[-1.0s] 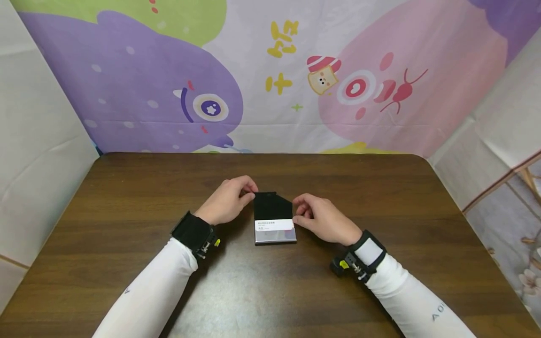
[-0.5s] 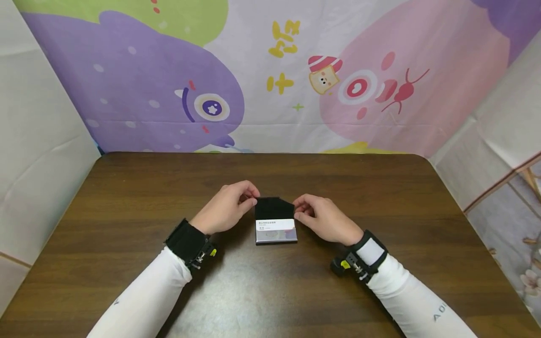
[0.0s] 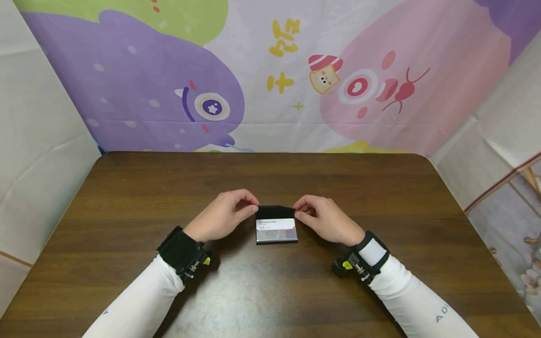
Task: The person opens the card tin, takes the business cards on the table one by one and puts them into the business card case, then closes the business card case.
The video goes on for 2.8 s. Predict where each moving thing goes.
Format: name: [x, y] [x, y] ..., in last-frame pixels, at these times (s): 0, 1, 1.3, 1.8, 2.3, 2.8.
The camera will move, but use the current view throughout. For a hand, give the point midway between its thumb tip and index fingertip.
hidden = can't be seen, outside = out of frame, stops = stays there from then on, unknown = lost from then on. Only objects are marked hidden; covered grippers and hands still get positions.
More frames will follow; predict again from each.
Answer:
left hand: [257, 207] [260, 218] [260, 221] [260, 225] [260, 226] unknown
right hand: [291, 210] [289, 220] [287, 224] stops

